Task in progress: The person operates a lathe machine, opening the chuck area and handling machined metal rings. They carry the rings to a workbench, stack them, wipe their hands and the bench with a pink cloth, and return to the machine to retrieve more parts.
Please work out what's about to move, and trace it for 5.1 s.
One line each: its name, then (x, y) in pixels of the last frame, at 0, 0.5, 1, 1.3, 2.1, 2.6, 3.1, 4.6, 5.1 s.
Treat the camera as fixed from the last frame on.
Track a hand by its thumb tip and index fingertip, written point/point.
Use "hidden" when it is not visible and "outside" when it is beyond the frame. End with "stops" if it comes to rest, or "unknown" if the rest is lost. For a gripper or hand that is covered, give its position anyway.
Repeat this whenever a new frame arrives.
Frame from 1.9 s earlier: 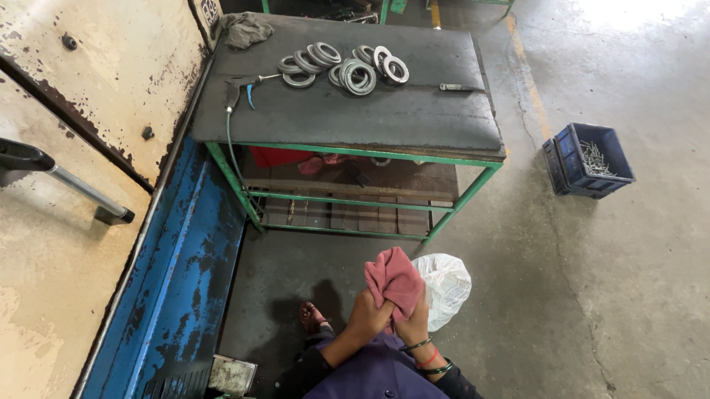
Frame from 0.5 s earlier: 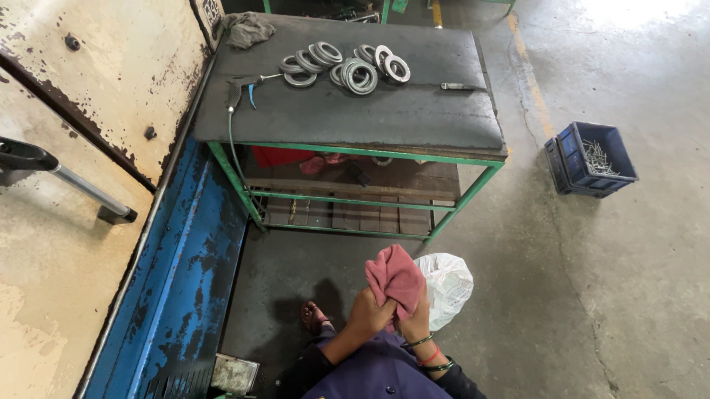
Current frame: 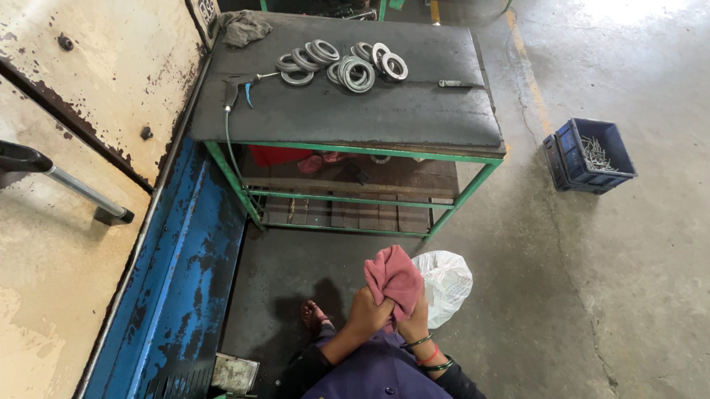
pink cloth: (395, 279) (395, 279) (394, 280) (394, 280) (394, 279) (392, 279) (392, 279) (370, 273) (392, 280)
left hand: (394, 294)/(389, 296) (395, 296)/(390, 299) (395, 298)/(389, 298) (394, 297)/(389, 299) (394, 297)/(388, 299) (394, 294)/(388, 293) (394, 294)/(389, 293) (372, 280)/(373, 276) (400, 298)/(399, 287)
right hand: (390, 294)/(407, 271) (392, 293)/(406, 272) (392, 294)/(405, 273) (392, 294)/(406, 274) (389, 295)/(405, 276) (388, 295)/(404, 276) (389, 296)/(406, 274) (384, 300)/(395, 268) (400, 280)/(396, 271)

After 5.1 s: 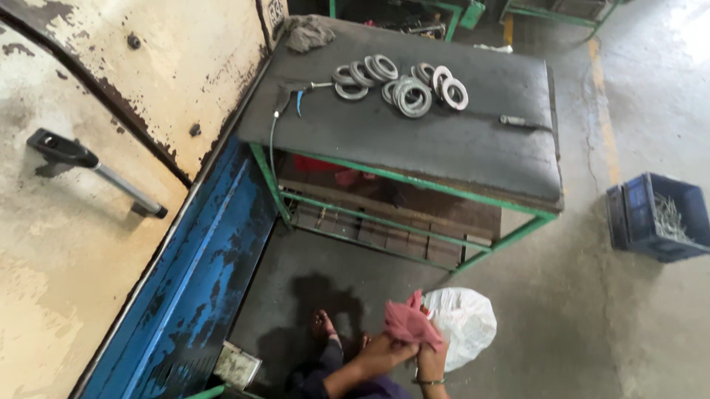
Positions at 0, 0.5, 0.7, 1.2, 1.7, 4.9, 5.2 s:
pink cloth: (412, 323) (412, 253) (381, 225) (367, 204) (473, 136) (460, 128) (460, 127)
left hand: (417, 348)/(418, 333) (283, 224)/(274, 219) (172, 211)/(144, 210) (75, 182)/(104, 184) (66, 214)/(105, 224) (64, 226)/(42, 227) (53, 222)/(28, 223)
right hand: (420, 324)/(417, 312) (430, 254)/(423, 245) (394, 229)/(391, 220) (385, 208)/(386, 199) (476, 145)/(495, 146) (444, 126)/(456, 126) (444, 125)/(456, 124)

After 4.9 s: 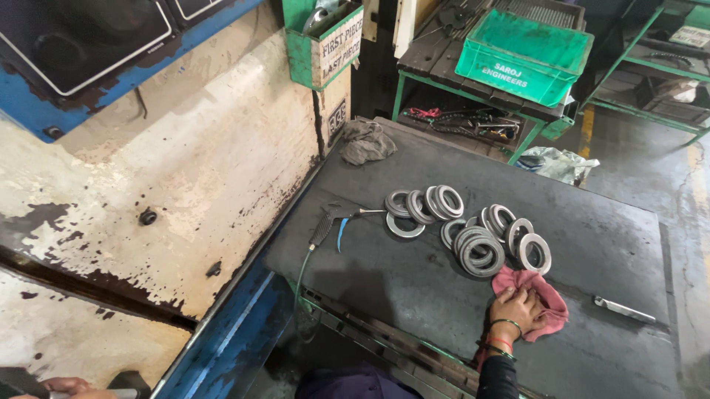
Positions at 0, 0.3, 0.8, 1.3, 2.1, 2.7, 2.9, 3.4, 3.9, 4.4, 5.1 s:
pink cloth: (536, 299) (536, 299) (536, 299) (534, 300) (534, 300) (539, 306) (556, 305) (531, 303) stops
dull gray metal ring: (448, 201) (448, 201) (448, 201) (448, 201) (448, 201) (448, 201) (448, 201) (451, 201) (445, 198) (420, 259) (414, 258)
left hand: (29, 392)/(8, 386) (20, 382)/outside (30, 397)/(54, 379) outside/(59, 386) outside/(36, 386) outside outside outside outside/(59, 377) outside/(52, 377) outside/(45, 379)
right hand: (512, 279)/(527, 279) (513, 279)/(528, 278) (512, 279)/(527, 279) (511, 278)/(527, 279) (511, 280)/(527, 279) (541, 288)/(560, 288) (504, 275)/(522, 274) (448, 211)/(460, 199) (435, 197)/(440, 186) (410, 276)/(412, 262) (398, 255)/(412, 238)

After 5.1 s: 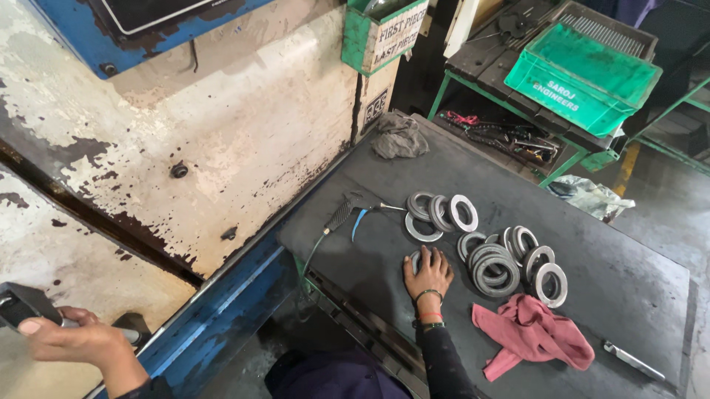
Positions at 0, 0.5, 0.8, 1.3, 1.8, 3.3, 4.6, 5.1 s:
dull gray metal ring: (423, 264) (423, 261) (423, 261) (424, 263) (413, 316) (166, 310) (100, 300) outside
cream sliding lathe door with handle: (61, 277) (61, 277) (55, 289) (11, 274) outside hidden hidden hidden
left hand: (28, 330)/(55, 305) (16, 321)/(69, 312) (14, 318)/(70, 310) (31, 304)/(74, 306) (105, 277)/(133, 292) outside outside outside
right hand: (407, 258)/(425, 244) (406, 256)/(424, 242) (405, 255)/(425, 240) (401, 259)/(419, 256) (413, 310)/(411, 310) (181, 308)/(170, 302) (113, 308)/(101, 294) outside

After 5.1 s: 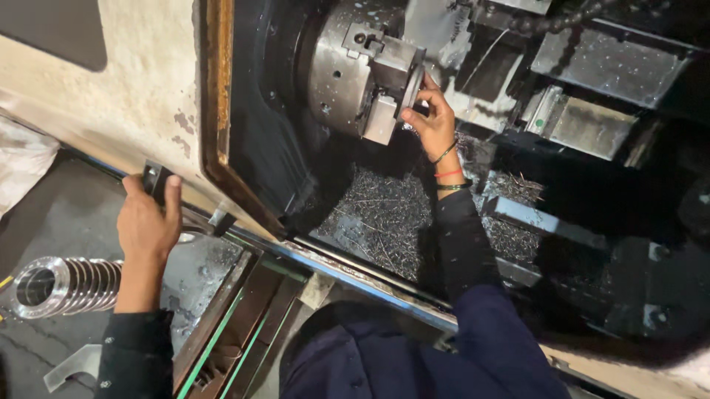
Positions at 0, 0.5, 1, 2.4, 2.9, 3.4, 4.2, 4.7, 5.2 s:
shiny machined metal ring: (181, 237) (182, 241) (184, 237) (193, 240) (257, 277) (408, 371) (463, 397) outside outside
cream sliding lathe door with handle: (111, 94) (111, 85) (110, 90) (130, 104) (244, 105) (361, 158) (404, 170) (374, 172) (381, 162)
left hand: (178, 177)/(143, 178) (172, 183)/(141, 185) (170, 184)/(140, 187) (159, 175)/(187, 188) (236, 198)/(250, 210) (426, 282)/(418, 283) (472, 302)/(453, 293) (466, 316)/(454, 297) (358, 343)/(344, 340)
right hand: (397, 104)/(408, 91) (399, 110)/(431, 66) (411, 100)/(427, 77) (443, 193)/(453, 183) unknown

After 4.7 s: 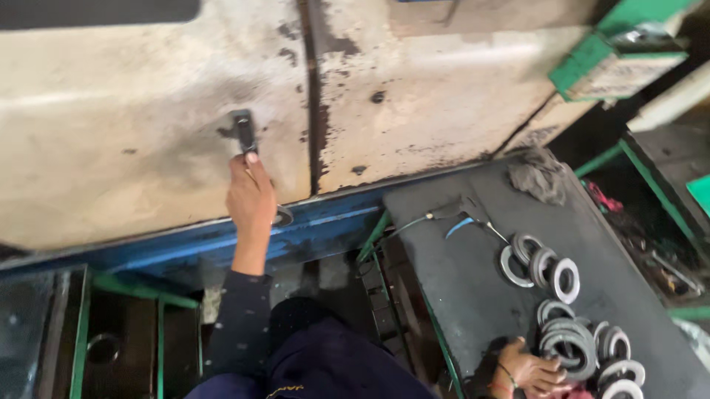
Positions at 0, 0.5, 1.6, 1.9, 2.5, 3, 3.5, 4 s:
shiny machined metal ring: (278, 217) (233, 308) (13, 398) outside outside outside outside outside
left hand: (251, 158)/(247, 161) (223, 268)/(216, 281) outside outside outside outside outside outside
right hand: (525, 329)/(570, 354) (374, 268)/(382, 254) outside outside outside outside outside outside

